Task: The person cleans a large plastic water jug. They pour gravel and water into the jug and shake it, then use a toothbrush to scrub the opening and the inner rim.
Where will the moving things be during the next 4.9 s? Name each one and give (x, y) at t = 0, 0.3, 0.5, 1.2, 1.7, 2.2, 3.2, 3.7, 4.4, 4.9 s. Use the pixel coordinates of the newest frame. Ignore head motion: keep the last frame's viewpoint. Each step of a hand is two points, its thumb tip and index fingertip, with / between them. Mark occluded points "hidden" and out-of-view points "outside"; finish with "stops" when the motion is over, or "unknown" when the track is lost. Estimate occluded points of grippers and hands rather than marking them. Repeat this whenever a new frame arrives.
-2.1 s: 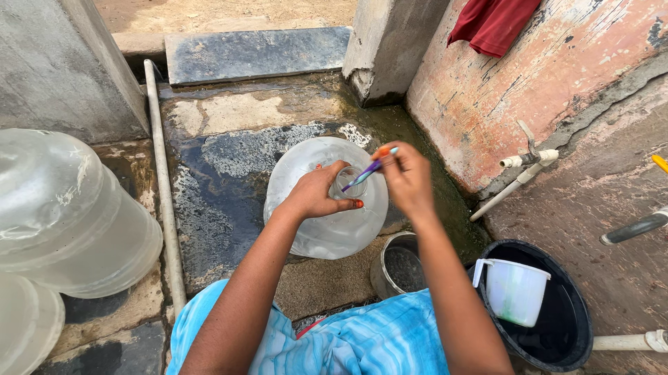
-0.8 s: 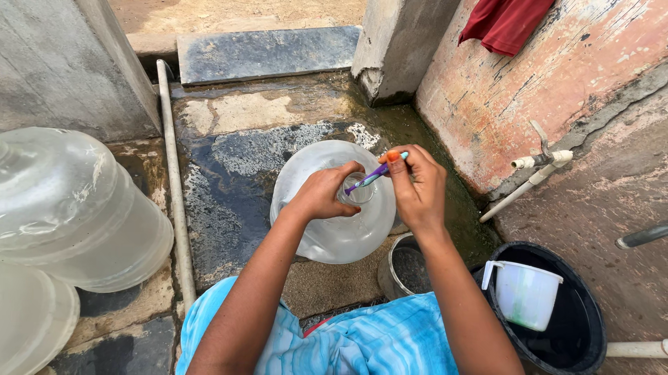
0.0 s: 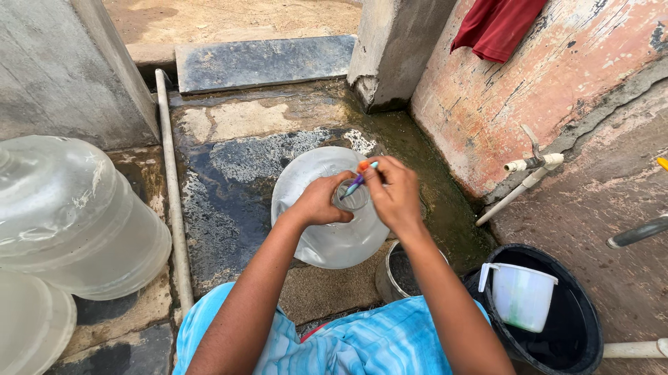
purple and teal toothbrush: (357, 182) (360, 182) (354, 185) (379, 176) (371, 180) (376, 175) (380, 179) (382, 175) (363, 180) (371, 179)
right hand: (368, 166)/(363, 167) (373, 168)/(369, 168) (364, 167)/(360, 168) (399, 162)/(392, 161) (384, 170)/(382, 167) (392, 161)/(387, 160) (393, 163)/(389, 167) (397, 155)/(390, 163) (373, 163)/(370, 169) (383, 157)/(376, 169)

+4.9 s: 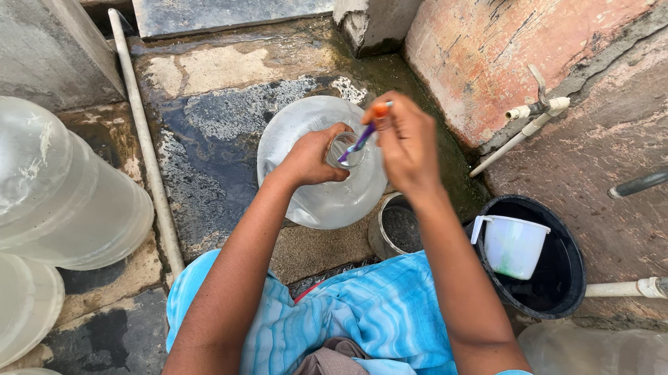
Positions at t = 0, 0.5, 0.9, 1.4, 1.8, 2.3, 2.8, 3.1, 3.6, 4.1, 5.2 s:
purple and teal toothbrush: (364, 135) (371, 136) (382, 130) (375, 136) (358, 150) (361, 141) (365, 149) (359, 153) (347, 148) (354, 148) (349, 150)
left hand: (344, 178)/(350, 137) (346, 177)/(349, 134) (351, 170)/(342, 113) (350, 182)/(354, 133) (344, 184)/(351, 136) (341, 184)/(355, 135) (341, 185)/(357, 140) (342, 185)/(356, 140) (337, 181)/(351, 136) (338, 177)/(347, 132) (335, 179)/(343, 135)
right hand: (378, 109)/(370, 124) (384, 111)/(376, 125) (398, 107)/(388, 122) (390, 105)/(382, 121) (362, 127)/(360, 131) (372, 111)/(365, 128) (375, 117)/(369, 136) (367, 120)/(365, 136) (359, 126)/(355, 131) stops

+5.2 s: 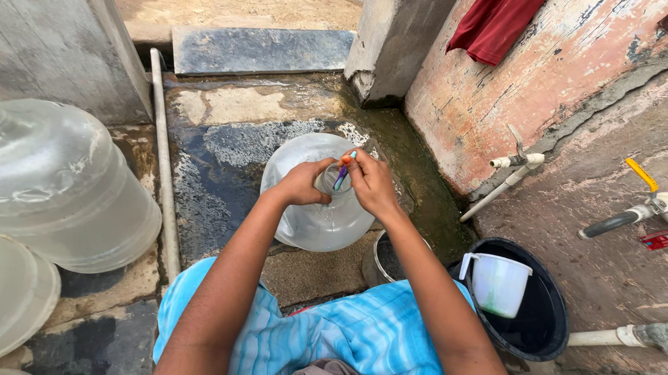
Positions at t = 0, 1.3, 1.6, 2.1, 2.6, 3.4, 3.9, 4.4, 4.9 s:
purple and teal toothbrush: (341, 175) (355, 173) (350, 168) (355, 164) (364, 167) (341, 174) (340, 175) (347, 188) (349, 183)
left hand: (327, 203)/(338, 165) (328, 205)/(345, 171) (327, 204)/(344, 169) (327, 201)/(342, 169) (325, 202)/(340, 170) (335, 205)/(344, 165) (330, 208)/(341, 166) (327, 219)/(349, 181) (334, 216)/(351, 167)
right hand: (350, 154)/(346, 161) (365, 159)/(364, 162) (359, 151)/(355, 153) (366, 150)/(363, 150) (378, 152)/(369, 161) (343, 156)/(343, 163) (348, 162)/(344, 166) (350, 170)/(348, 173) (359, 158)/(354, 169)

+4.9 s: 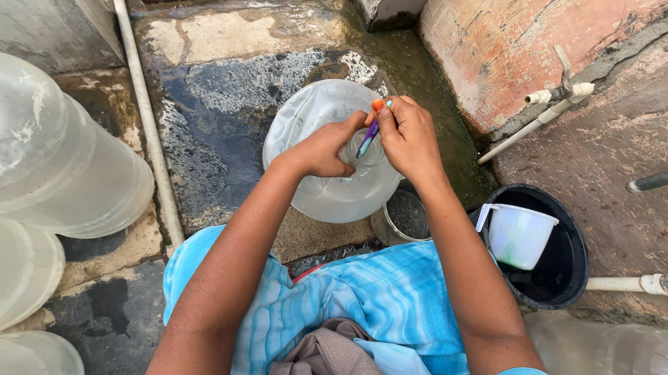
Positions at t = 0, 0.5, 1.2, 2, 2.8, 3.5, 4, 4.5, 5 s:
purple and teal toothbrush: (369, 136) (373, 131) (370, 132) (400, 116) (369, 126) (396, 122) (400, 120) (399, 116) (394, 116)
left hand: (350, 174)/(369, 115) (347, 177)/(366, 108) (343, 169)/(368, 106) (338, 168)/(369, 113) (347, 165)/(360, 113) (361, 163)/(362, 115) (362, 165)/(363, 114) (364, 164)/(364, 117) (359, 170)/(359, 97)
right hand: (381, 106)/(374, 119) (385, 100)/(379, 114) (385, 98)/(377, 108) (426, 80)/(410, 101) (376, 92)/(373, 104) (419, 99)/(406, 113) (427, 92)/(410, 111) (421, 91)/(409, 101) (410, 96)/(401, 104)

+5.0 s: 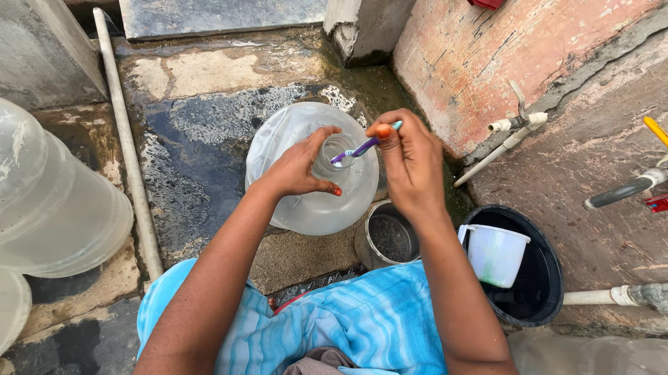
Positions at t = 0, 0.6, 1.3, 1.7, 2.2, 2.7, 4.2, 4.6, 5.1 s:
purple and teal toothbrush: (366, 145) (343, 147) (349, 154) (373, 139) (373, 146) (364, 148) (376, 151) (351, 156) (348, 159)
left hand: (339, 195)/(337, 128) (338, 183)/(334, 127) (332, 191)/(343, 138) (325, 192)/(343, 137) (322, 189)/(338, 137) (323, 188)/(336, 139) (323, 189)/(339, 144) stops
right hand: (379, 127)/(372, 134) (346, 135)/(341, 137) (356, 133)/(351, 141) (395, 108)/(384, 122) (392, 126)/(383, 135) (379, 130)/(375, 137) (392, 127)/(387, 140) (362, 135)/(359, 137) (357, 142)/(357, 141)

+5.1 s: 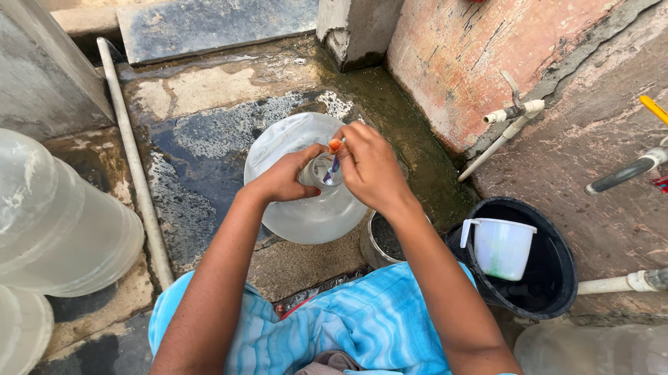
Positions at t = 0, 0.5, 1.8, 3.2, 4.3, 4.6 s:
left hand: (317, 198)/(330, 154) (316, 200)/(331, 159) (329, 204)/(333, 163) (332, 190)/(328, 140) stops
right hand: (342, 148)/(342, 147) (341, 144)/(341, 145) (332, 150)/(334, 150) (344, 135)/(344, 140) (335, 137)/(335, 142) (350, 150)/(355, 154)

